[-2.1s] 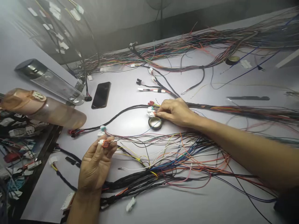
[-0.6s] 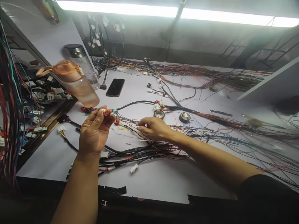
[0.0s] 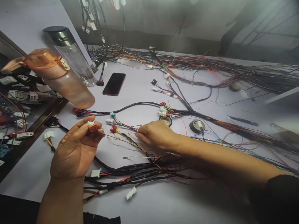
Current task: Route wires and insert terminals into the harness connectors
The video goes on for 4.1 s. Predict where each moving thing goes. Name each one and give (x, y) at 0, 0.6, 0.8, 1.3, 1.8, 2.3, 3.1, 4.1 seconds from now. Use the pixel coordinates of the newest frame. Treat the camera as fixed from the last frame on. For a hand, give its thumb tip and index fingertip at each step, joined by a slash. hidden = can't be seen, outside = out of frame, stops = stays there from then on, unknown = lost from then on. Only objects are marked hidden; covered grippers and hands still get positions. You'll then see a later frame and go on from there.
white and orange connector: (92, 127) (95, 129) (99, 130) (106, 129) (104, 132) (110, 140) (115, 143) (107, 139)
thin grey wire: (122, 139) (121, 138) (123, 138) (127, 137) (127, 142) (133, 158) (138, 163) (134, 152)
thin yellow wire: hidden (125, 135) (125, 135) (124, 133) (124, 136) (129, 147) (132, 148) (127, 140)
left hand: (88, 125)/(90, 118) (91, 126)/(95, 121) (97, 127)/(101, 124) (104, 127)/(108, 123) (101, 131)/(105, 127) (105, 139)/(113, 133) (111, 142)/(117, 137) (103, 139)/(108, 133)
right hand: (137, 136)/(143, 139) (135, 137)/(135, 136) (135, 135)/(133, 131) (134, 136)/(132, 133) (133, 135)/(134, 136) (133, 130)/(135, 132) (132, 135)/(132, 136) (136, 126)/(137, 128)

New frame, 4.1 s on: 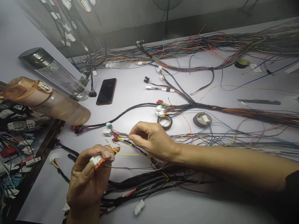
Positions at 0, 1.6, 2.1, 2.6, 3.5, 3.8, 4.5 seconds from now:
white and orange connector: (97, 162) (93, 155) hidden hidden (93, 158) (96, 151) (100, 146)
thin grey wire: (130, 169) (123, 164) hidden hidden (125, 162) (116, 153) (117, 162)
left hand: (92, 163)/(97, 155) (83, 154)/(87, 148) unknown
right hand: (130, 137)/(132, 139) (105, 151)/(106, 148) (101, 154)/(106, 148) (107, 143)/(111, 146) (108, 150)/(110, 152) (111, 148)/(112, 149) (129, 171)/(121, 167)

